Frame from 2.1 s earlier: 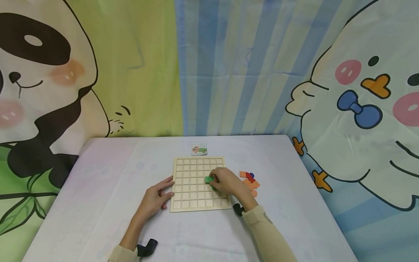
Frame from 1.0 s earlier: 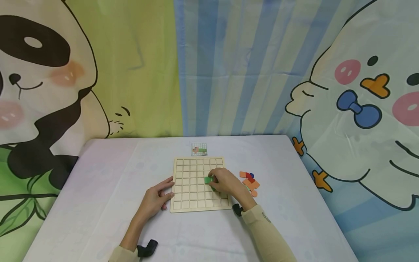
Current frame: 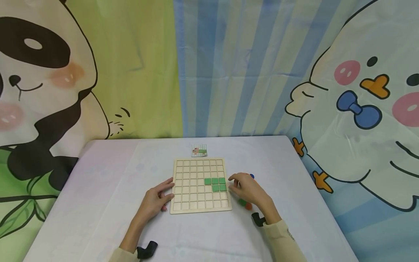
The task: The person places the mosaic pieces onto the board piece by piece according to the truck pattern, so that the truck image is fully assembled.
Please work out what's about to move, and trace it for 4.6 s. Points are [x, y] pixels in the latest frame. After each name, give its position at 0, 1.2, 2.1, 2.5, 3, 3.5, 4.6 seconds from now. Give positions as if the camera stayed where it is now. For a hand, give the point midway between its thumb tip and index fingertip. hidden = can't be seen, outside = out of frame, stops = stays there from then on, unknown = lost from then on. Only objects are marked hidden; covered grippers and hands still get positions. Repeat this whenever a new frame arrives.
green square tile: hidden [241, 194] [241, 193] [240, 192] [238, 190] [231, 190] [214, 188]
right hand: [227, 186] [241, 195] [241, 195] [240, 195] [238, 193] [231, 192] [213, 190]

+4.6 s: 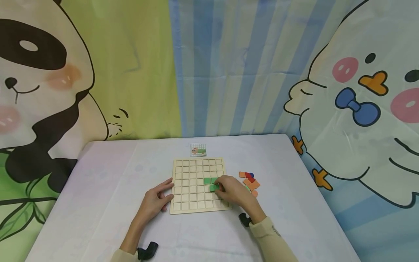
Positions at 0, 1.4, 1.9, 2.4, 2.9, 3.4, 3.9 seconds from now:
right hand: [213, 190] [208, 190] [207, 190] [215, 188] [229, 189] [240, 190] [246, 191]

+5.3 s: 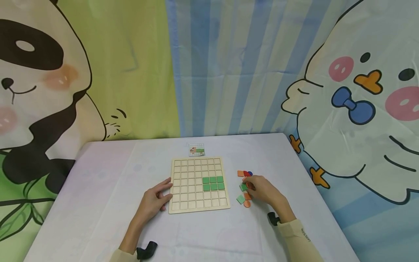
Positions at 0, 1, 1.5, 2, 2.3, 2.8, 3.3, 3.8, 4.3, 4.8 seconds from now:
green square tile: [243, 187] [231, 185] [223, 185] [216, 185] [212, 186] [207, 187] [203, 187] stops
right hand: [243, 189] [231, 188] [223, 188] [215, 189] [212, 188] [206, 189] [202, 189] [200, 189] stops

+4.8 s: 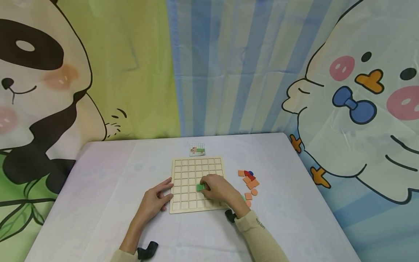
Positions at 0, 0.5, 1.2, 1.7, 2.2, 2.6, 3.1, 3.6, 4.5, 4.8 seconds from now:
green square tile: [244, 197] hidden hidden hidden [241, 199] [239, 197] [239, 198] [237, 196] [226, 188] [222, 186]
right hand: [199, 189] [204, 188] [227, 190] [238, 198] [241, 201] [239, 201] [240, 200] [239, 199] [226, 190] [223, 189]

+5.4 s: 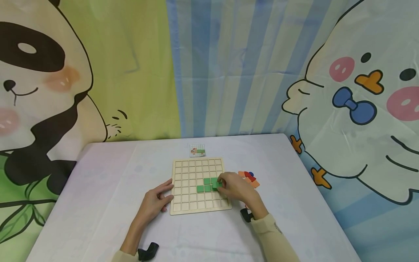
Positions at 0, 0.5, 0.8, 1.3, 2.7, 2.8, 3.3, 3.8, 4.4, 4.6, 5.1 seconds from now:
green square tile: [217, 184] [211, 183] [208, 182] [203, 181] stops
right hand: [216, 187] [210, 185] [207, 184] [201, 183] [199, 183] [199, 183] [205, 181] [220, 177] [236, 175] [239, 176] [242, 176]

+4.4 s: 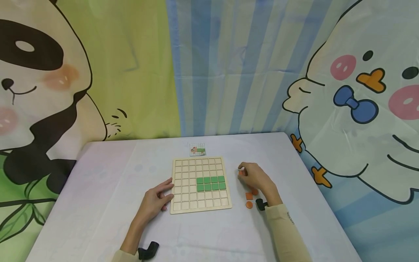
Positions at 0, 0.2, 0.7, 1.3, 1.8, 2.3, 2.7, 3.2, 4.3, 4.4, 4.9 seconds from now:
orange square tile: [242, 172] [242, 172] [242, 173] [240, 173] [230, 174] [214, 182] [203, 186] [195, 188] stops
right hand: [237, 174] [239, 175] [243, 175] [239, 175] [229, 176] [214, 184] [202, 189] [195, 189] [193, 189] [194, 189] [216, 190]

